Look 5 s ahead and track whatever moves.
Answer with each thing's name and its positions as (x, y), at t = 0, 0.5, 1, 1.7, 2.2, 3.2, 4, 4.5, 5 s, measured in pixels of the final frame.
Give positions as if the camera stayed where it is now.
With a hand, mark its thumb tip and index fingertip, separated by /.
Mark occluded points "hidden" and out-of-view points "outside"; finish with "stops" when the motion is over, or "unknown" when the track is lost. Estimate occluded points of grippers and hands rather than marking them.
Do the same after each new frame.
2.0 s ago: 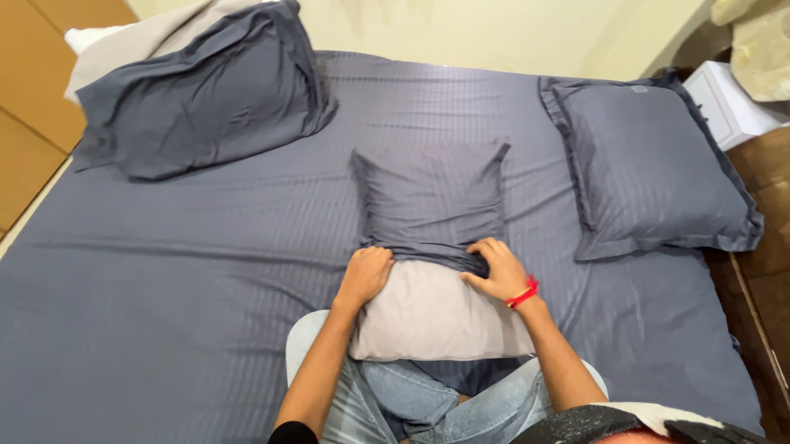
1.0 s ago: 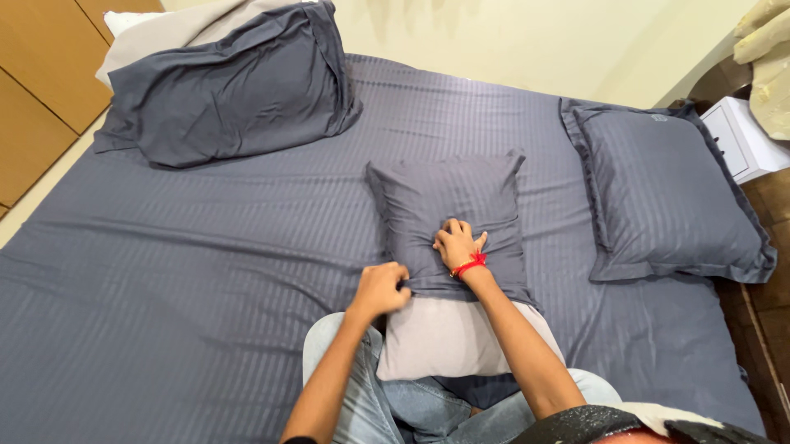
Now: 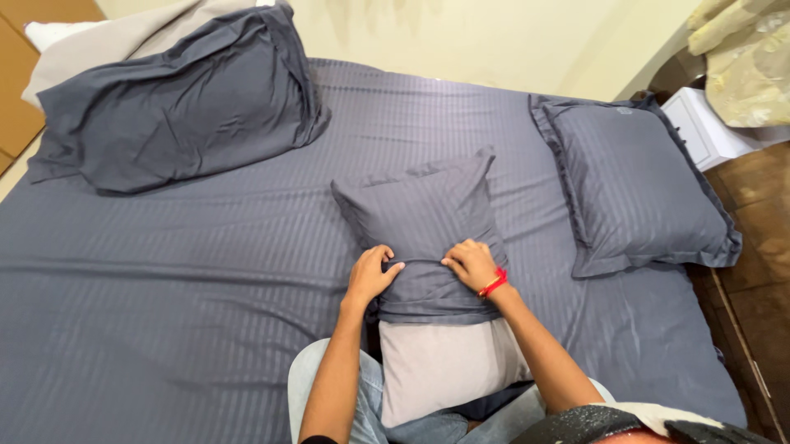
dark grey striped pillowcase: (426, 242) (430, 245) (431, 242) (432, 242) (426, 241) (432, 212) (427, 216) stops
light grey pillow: (444, 363) (447, 366) (446, 365) (448, 363) (446, 360) (441, 316) (441, 324) (441, 329) (443, 331)
left hand: (400, 265)/(389, 257) (409, 270)/(401, 259) (408, 264)/(399, 264) (418, 283)/(413, 270) (403, 291)/(399, 283) (381, 248)/(379, 238) (389, 263)/(389, 261) (414, 274)/(410, 271) (415, 280)/(414, 279)
right hand: (442, 262)/(448, 261) (478, 263)/(481, 259) (488, 261)/(487, 260) (499, 275)/(499, 265) (466, 287)/(470, 285) (481, 254)/(490, 236) (452, 279)/(460, 268) (449, 284)/(455, 283) (458, 274)/(459, 271)

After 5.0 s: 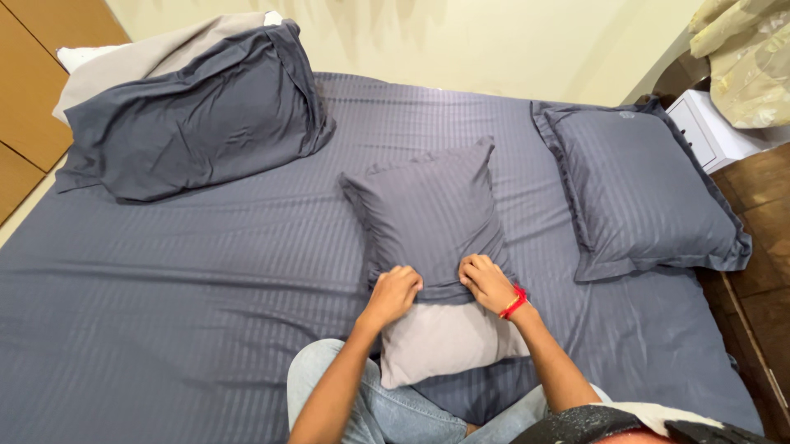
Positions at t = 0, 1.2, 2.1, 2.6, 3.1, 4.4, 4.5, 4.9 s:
light grey pillow: (447, 337) (454, 329) (455, 325) (458, 329) (451, 329) (446, 313) stops
left hand: (419, 285)/(419, 284) (477, 263)/(470, 219) (474, 257)/(461, 218) (472, 253)/(459, 219) (408, 270)/(379, 253) (369, 262)/(367, 253) (373, 265)/(364, 254) (381, 273)/(378, 262)
right hand: (462, 280)/(463, 277) (500, 269)/(506, 273) (504, 276)/(504, 277) (507, 286)/(512, 287) (485, 290)/(495, 273) (515, 301)/(517, 283) (514, 301)/(514, 285) (504, 299)/(508, 293)

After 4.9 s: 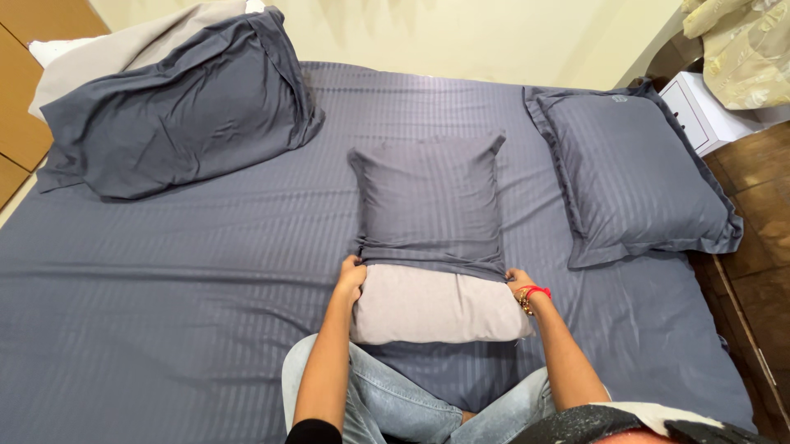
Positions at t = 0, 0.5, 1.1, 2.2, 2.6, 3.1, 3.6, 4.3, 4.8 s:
light grey pillow: (436, 303) (440, 318) (436, 322) (439, 323) (443, 324) (443, 327) (442, 327) (441, 331) (442, 324)
left hand: (370, 265)/(367, 253) (387, 294)/(388, 290) (369, 272)/(372, 271) (380, 275)/(372, 269) (383, 284)/(385, 283) (393, 269)/(395, 267) (403, 281)/(402, 271) (401, 272)/(399, 271) (398, 259)/(380, 244)
right hand: (494, 285)/(498, 279) (492, 282)/(486, 277) (466, 285)/(472, 285) (430, 276)/(427, 276) (419, 283)/(422, 266) (421, 283)/(426, 266) (431, 273)/(434, 272) (437, 279)/(438, 275) (478, 265)/(497, 240)

